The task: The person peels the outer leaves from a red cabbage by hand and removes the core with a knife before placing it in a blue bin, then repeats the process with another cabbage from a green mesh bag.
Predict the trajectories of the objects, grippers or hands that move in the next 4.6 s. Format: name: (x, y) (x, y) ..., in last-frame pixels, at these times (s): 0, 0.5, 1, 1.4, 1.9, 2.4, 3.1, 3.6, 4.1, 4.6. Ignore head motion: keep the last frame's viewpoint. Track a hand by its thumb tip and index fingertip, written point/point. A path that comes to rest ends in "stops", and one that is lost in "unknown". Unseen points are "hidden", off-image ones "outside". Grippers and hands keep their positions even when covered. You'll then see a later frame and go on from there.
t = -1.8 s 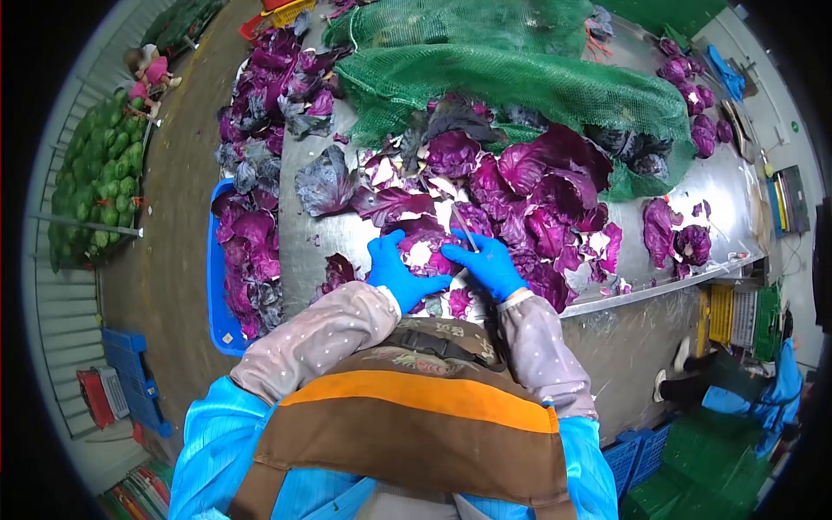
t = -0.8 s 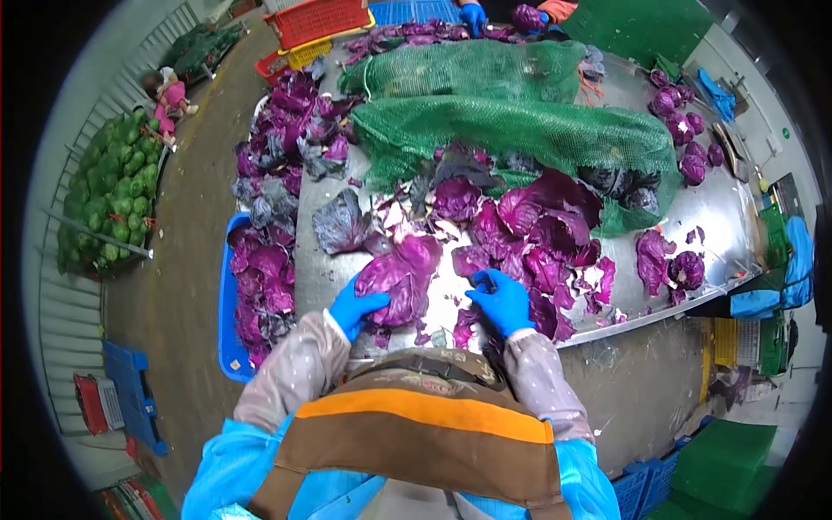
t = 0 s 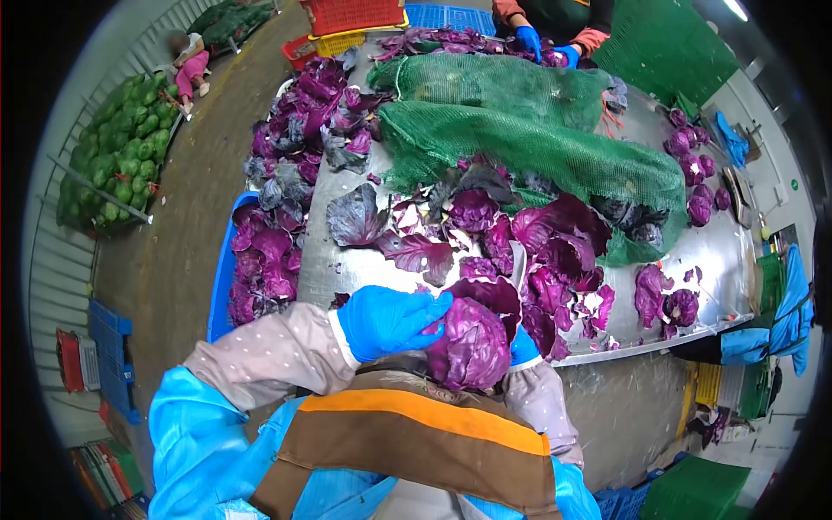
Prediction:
red cabbage head: (467, 343) (470, 347) (459, 328) (463, 329) (454, 327) (440, 325) (467, 346) (466, 347) (465, 349) (462, 335)
curved knife: (519, 279) (525, 284) (487, 321) (501, 296) (472, 372) (490, 339) (527, 298) (525, 296) (527, 295) (515, 307)
left hand: (433, 331)/(453, 301) (443, 328)/(442, 265) (464, 364)/(443, 257) (464, 371)/(458, 279) (458, 363)/(449, 293) (445, 344)/(434, 291) (456, 366)/(492, 295) (428, 321)/(441, 322) (466, 339)/(478, 299) (447, 313)/(464, 294)
right hand: (485, 325)/(464, 294) (487, 333)/(471, 297) (464, 362)/(483, 299) (470, 354)/(489, 311) (456, 386)/(478, 366) (479, 339)/(486, 316) (494, 354)/(485, 312) (493, 342)/(488, 315) (493, 349)/(486, 314) (492, 352)/(505, 296)

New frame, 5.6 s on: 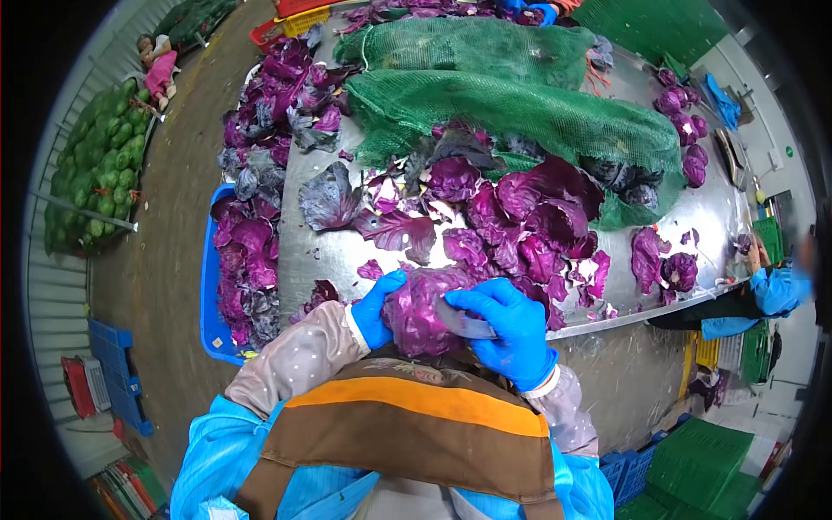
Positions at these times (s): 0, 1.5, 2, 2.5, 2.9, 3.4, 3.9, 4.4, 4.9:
red cabbage head: (426, 312) (447, 298) (417, 302) (423, 292) (427, 309) (426, 305) (454, 318) (452, 331) (459, 332)
curved knife: (468, 325) (538, 268) (521, 273) (506, 277) (469, 285) (522, 253) (514, 285) (513, 306) (513, 297)
left hand: (401, 270)/(435, 276) (433, 329)/(441, 245) (393, 272)/(415, 269) (398, 293)/(413, 255) (412, 332)/(420, 303) (401, 336)/(434, 251) (455, 342)/(450, 270) (442, 339)/(461, 285) (437, 336)/(454, 298)
right hand: (463, 323)/(449, 300) (496, 305)/(484, 262) (487, 324)/(481, 301) (472, 304)/(480, 259) (441, 331)/(441, 280) (498, 272)/(480, 245) (478, 326)/(477, 276) (472, 343)/(479, 288) (482, 325)/(484, 288)

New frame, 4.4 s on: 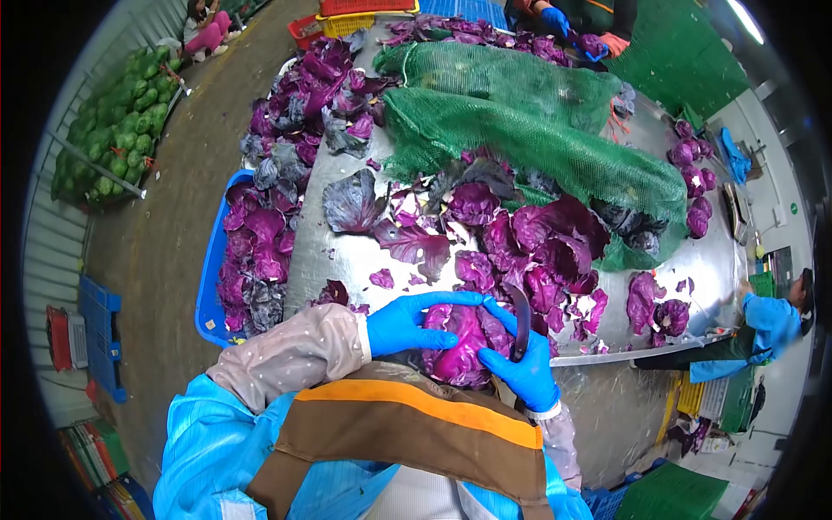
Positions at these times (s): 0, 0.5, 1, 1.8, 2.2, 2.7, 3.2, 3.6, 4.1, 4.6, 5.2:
red cabbage head: (463, 343) (467, 345) (458, 347) (447, 348) (477, 320) (458, 281) (419, 316) (418, 294) (419, 309) (446, 327) (403, 307)
curved knife: (521, 326) (519, 319) (510, 328) (496, 324) (543, 305) (516, 282) (532, 323) (520, 316) (536, 315) (460, 323) (553, 290)
left hand: (454, 348)/(477, 302) (449, 346)/(468, 313) (440, 350)/(461, 305) (421, 376)/(421, 341) (385, 304)/(383, 249) (414, 268)/(448, 219) (402, 320)/(426, 279) (380, 262)/(430, 270) (413, 348)/(419, 267) (441, 363)/(430, 284) (406, 319)/(421, 290)
right hand: (480, 356)/(491, 306) (488, 341)/(493, 308) (476, 352)/(481, 313) (467, 350)/(466, 306) (506, 326)/(506, 298) (492, 307)/(497, 272) (501, 328)/(500, 301) (462, 334)/(477, 298) (480, 331)/(482, 323) (486, 323)/(489, 321) (541, 310)/(532, 300)

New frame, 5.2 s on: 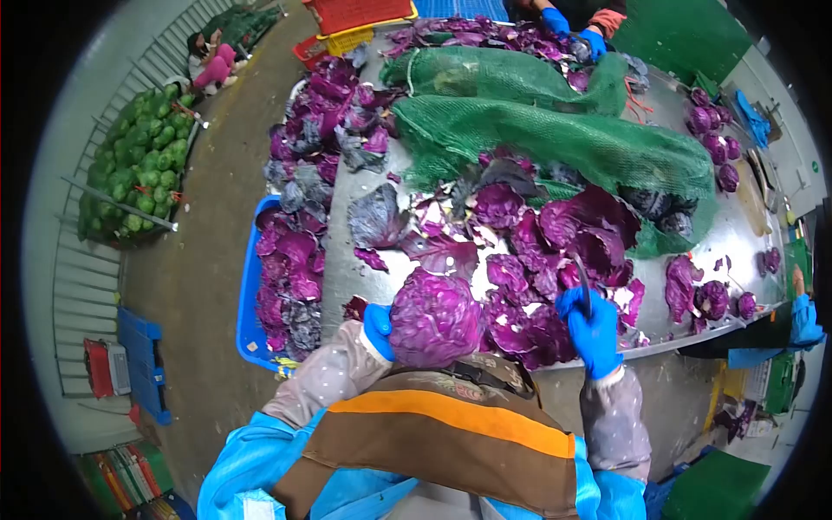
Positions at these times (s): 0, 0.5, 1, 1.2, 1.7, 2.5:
red cabbage head: (434, 318) (478, 319) (498, 345) (498, 347) (493, 352) (648, 302)
curved knife: (584, 289) (533, 296) (532, 294) (534, 294) (529, 293) (602, 346)
left hand: (438, 330)/(452, 300) (465, 367)/(471, 281) (469, 368)/(480, 312) (440, 356)/(453, 327) (440, 366)/(443, 340) (427, 306)/(417, 259)
right hand: (572, 310)/(562, 302) (506, 336)/(504, 289) (539, 335)/(510, 292) (537, 337)/(501, 298) (537, 338)/(493, 302) (674, 316)/(656, 284)

